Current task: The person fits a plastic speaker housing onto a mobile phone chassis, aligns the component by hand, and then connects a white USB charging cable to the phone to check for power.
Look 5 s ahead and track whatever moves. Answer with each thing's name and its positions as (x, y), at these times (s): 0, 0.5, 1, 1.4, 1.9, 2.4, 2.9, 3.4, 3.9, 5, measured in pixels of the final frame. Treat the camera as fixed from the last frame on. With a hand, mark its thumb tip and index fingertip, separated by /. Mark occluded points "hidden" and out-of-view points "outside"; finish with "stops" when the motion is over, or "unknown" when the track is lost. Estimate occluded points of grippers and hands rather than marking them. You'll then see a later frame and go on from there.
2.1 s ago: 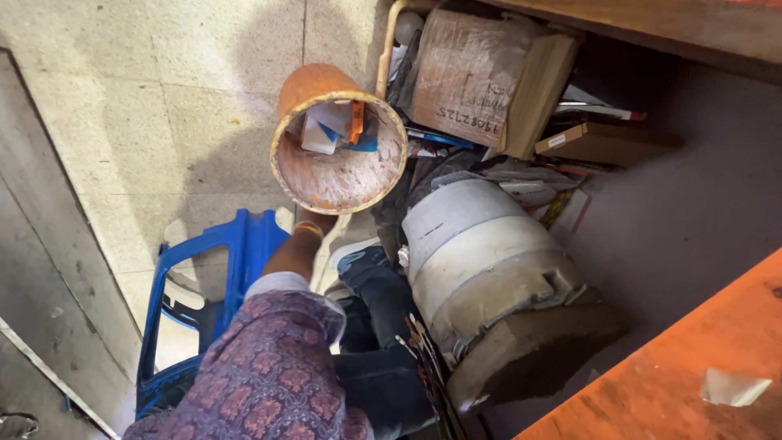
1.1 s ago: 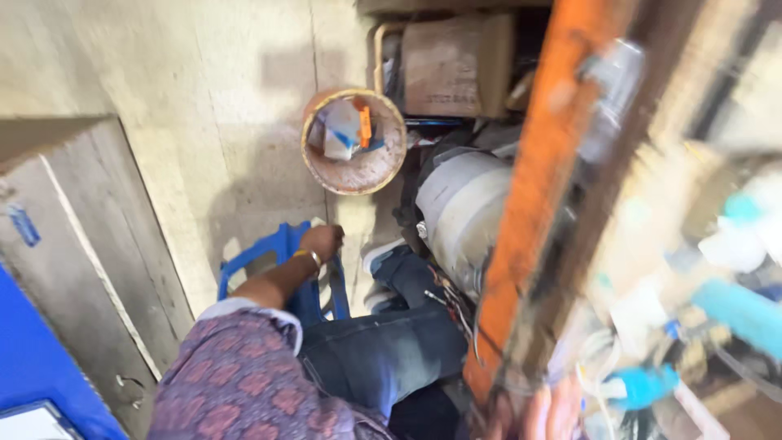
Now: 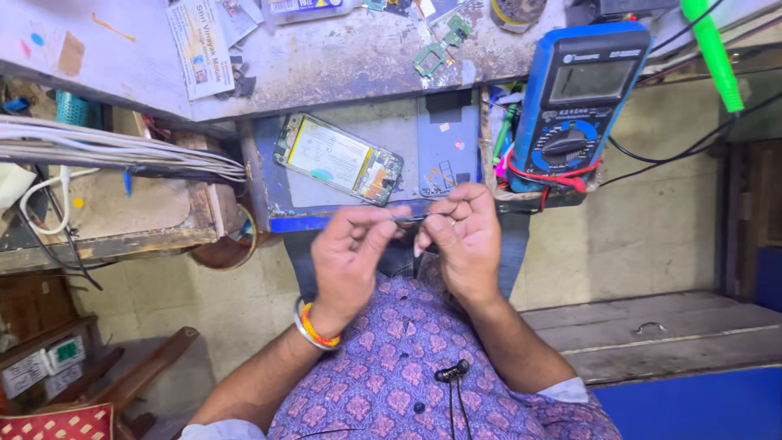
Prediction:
opened phone chassis with exposed battery: (338, 159) (338, 159) (356, 152) (324, 157) (307, 195) (283, 160) (382, 254) (404, 277) stops
black plastic speaker housing: (411, 220) (441, 220) (443, 217) (447, 212) (451, 206) (450, 215) (443, 222) (435, 222) (418, 218) (416, 220)
left hand: (385, 224)/(383, 214) (369, 207)/(369, 181) (328, 152)/(333, 93) (327, 162)/(320, 102) (316, 189)/(306, 175) (261, 139)/(249, 120) (383, 210)/(377, 181) (404, 237)/(409, 198) stops
right hand: (436, 220)/(447, 196) (442, 224)/(443, 201) (445, 223)/(453, 201) (451, 217)/(457, 212) (448, 221)/(449, 192) (458, 216)/(448, 207) (456, 220)/(460, 194) (454, 227)/(462, 203) (434, 233)/(449, 214) (436, 238)/(448, 216)

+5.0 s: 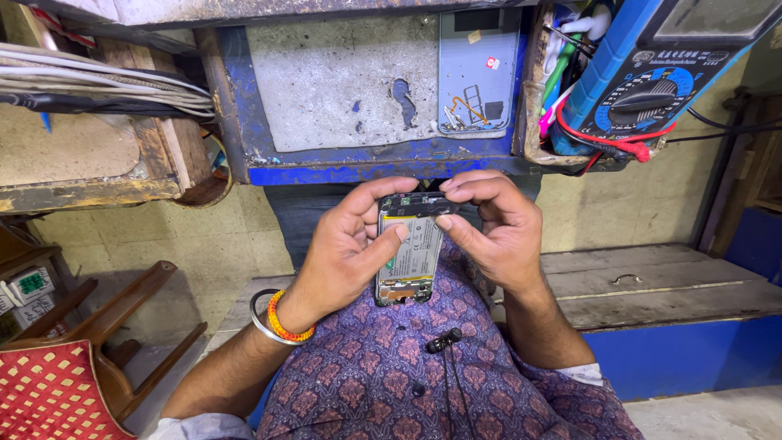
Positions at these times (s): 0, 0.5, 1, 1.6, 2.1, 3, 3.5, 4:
left hand: (403, 231)/(411, 184) (401, 222)/(411, 186) (398, 218)/(413, 186) (401, 222)/(418, 207) (401, 229)/(411, 208) (398, 224)/(411, 206) (396, 230)/(414, 212) (416, 228)/(415, 214)
right hand: (442, 221)/(456, 196) (437, 223)/(451, 198) (439, 220)/(452, 195) (460, 214)/(447, 204) (452, 214)/(444, 209) (446, 218)/(440, 210) (450, 225)/(437, 212) (439, 226)/(433, 210)

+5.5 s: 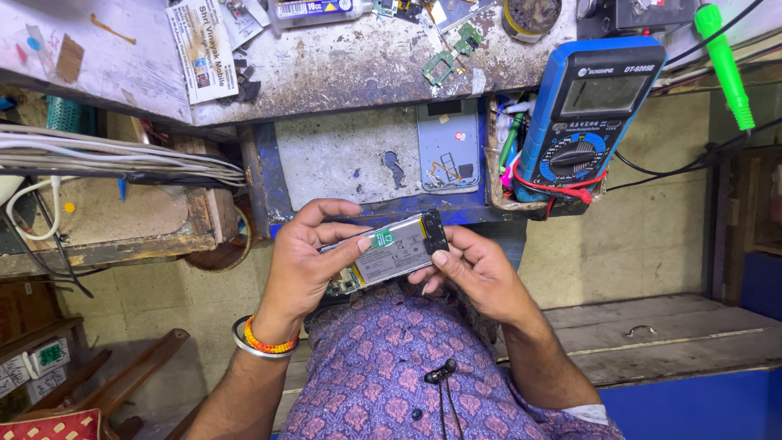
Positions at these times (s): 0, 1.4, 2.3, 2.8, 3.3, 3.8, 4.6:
opened phone chassis with exposed battery: (384, 252) (370, 235) (366, 250) (367, 257) (365, 256) (362, 252) (367, 246)
black plastic speaker housing: (434, 233) (404, 285) (386, 298) (383, 306) (378, 303) (379, 299) (381, 294)
left hand: (365, 242)/(357, 213) (369, 230)/(383, 204) (366, 230)/(371, 216) (352, 218)/(354, 212) (358, 221)/(358, 216) (352, 223)/(351, 215) (362, 224)/(359, 204)
right hand: (437, 256)/(419, 240) (411, 272)/(391, 274) (397, 294)/(385, 291) (393, 302)/(381, 298) (390, 303)/(377, 296) (387, 296)/(381, 291) (392, 287)/(381, 277)

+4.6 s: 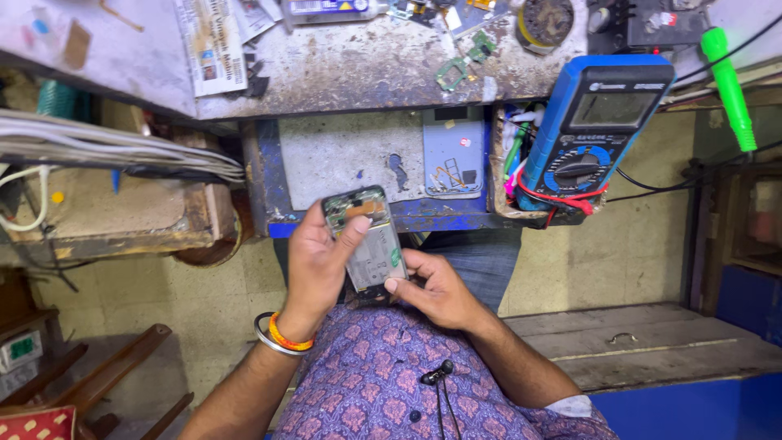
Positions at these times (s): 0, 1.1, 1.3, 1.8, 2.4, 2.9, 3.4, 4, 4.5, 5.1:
opened phone chassis with exposed battery: (367, 242) (367, 187) (359, 194) (337, 216) (316, 240) (310, 243) (319, 208) (346, 173) (427, 143) (436, 154)
black plastic speaker housing: (379, 291) (325, 249) (320, 256) (312, 277) (307, 298) (304, 299) (298, 269) (316, 239) (365, 217) (380, 215)
white USB charging cable: hidden hidden hidden (40, 268) (125, 334) (126, 339) (172, 284) (199, 281) (180, 242) (240, 216)
left hand: (364, 219)/(361, 200) (86, 197)/outside (55, 200)/outside (93, 294)/(100, 284) (159, 350)/(167, 351) (140, 358)/(145, 351) (178, 322)/(178, 316) (79, 356)/(100, 344) (252, 292)/(253, 260) (358, 258)/(374, 235)
right hand: (388, 284)/(377, 274) (341, 256)/(344, 224) (336, 263)/(338, 230) (326, 281)/(329, 249) (318, 303)/(316, 270) (314, 302)/(311, 271) (309, 271)/(313, 241) (331, 244)/(332, 212) (392, 233)/(394, 181) (405, 229)/(408, 188)

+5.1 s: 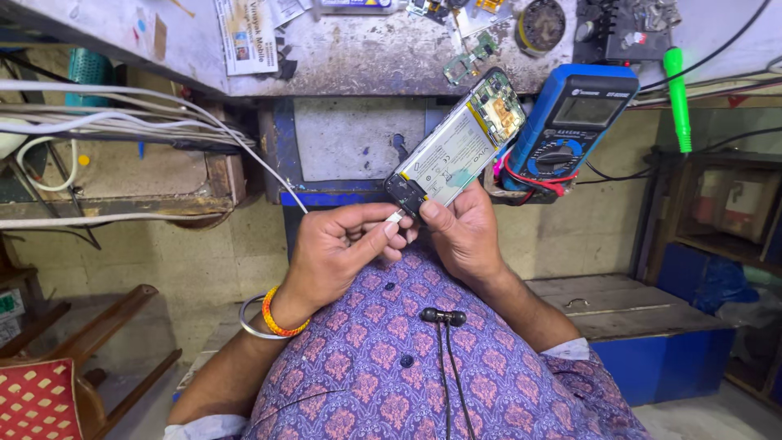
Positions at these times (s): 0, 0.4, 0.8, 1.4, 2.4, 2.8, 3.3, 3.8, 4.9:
opened phone chassis with exposed battery: (456, 143) (460, 142) (462, 144) (439, 154) (363, 186) (357, 197) stops
black plastic speaker housing: (406, 193) (404, 196) (402, 198) (393, 208) (355, 236) (352, 248) stops
white USB charging cable: (287, 189) (288, 190) (290, 192) (291, 195) (312, 294) (312, 300) (315, 303) (314, 302) (306, 303)
left hand: (388, 228)/(399, 209) (387, 227)/(400, 213) (388, 226)/(393, 214) (392, 235)/(382, 202) (344, 201)/(352, 194) (340, 216)/(350, 203) (342, 225)/(352, 208) (344, 228)/(352, 211) (339, 228)/(347, 213)
right hand: (428, 205)/(428, 171) (426, 209)/(424, 181) (422, 209)/(426, 183) (408, 217)/(411, 186) (366, 237)/(363, 210) (365, 237)/(362, 218) (370, 235)/(370, 218) (371, 236)/(368, 216) (364, 234)/(363, 217)

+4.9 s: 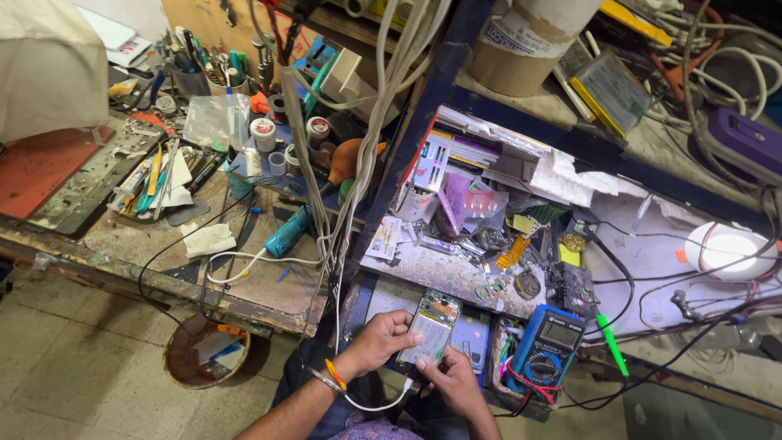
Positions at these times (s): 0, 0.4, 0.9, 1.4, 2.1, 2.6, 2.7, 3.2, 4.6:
white USB charging cable: (362, 407) (366, 405) (372, 397) (383, 385) (388, 389) (389, 391) (390, 393) (389, 394) (369, 321)
left hand: (421, 337)/(424, 332) (424, 336)/(428, 330) (427, 328)/(431, 324) (426, 333)/(431, 326) (429, 339)/(433, 334) (429, 342)/(432, 337) (430, 343)/(432, 338) (426, 341)/(431, 335) (432, 354)/(443, 311)
right hand: (420, 363)/(418, 354) (423, 362)/(421, 353) (426, 355)/(423, 346) (428, 361)/(428, 351) (428, 368)/(427, 358) (428, 370)/(429, 363) (429, 371)/(430, 364) (437, 370)/(436, 367) (443, 384)/(443, 368)

